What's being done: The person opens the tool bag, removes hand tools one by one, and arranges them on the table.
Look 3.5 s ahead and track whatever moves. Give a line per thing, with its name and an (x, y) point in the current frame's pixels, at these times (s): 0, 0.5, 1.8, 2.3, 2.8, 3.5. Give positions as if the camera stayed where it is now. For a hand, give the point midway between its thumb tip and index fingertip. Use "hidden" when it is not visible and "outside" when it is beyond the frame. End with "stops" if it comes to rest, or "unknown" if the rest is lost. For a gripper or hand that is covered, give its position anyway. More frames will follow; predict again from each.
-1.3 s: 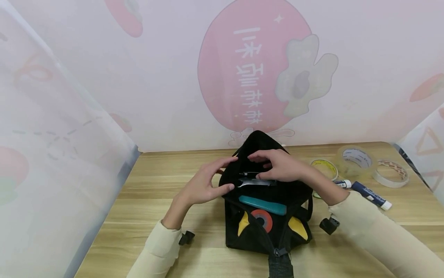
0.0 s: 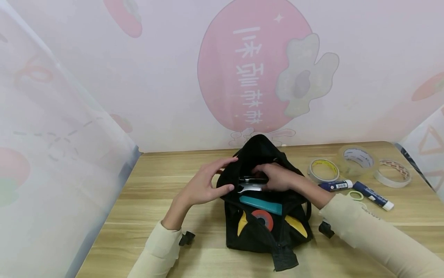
black and silver utility knife: (258, 179) (258, 181) (263, 177) (270, 173) (288, 165) hidden
right hand: (247, 180) (247, 183) (249, 176) (258, 173) (279, 168) unknown

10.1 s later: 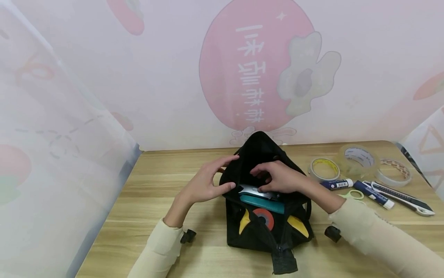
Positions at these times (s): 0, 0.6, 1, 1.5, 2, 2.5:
silver-white rotary cutter: (259, 192) (258, 192) (258, 192) (259, 187) (262, 175) hidden
right hand: (247, 181) (247, 190) (247, 190) (249, 186) (251, 174) unknown

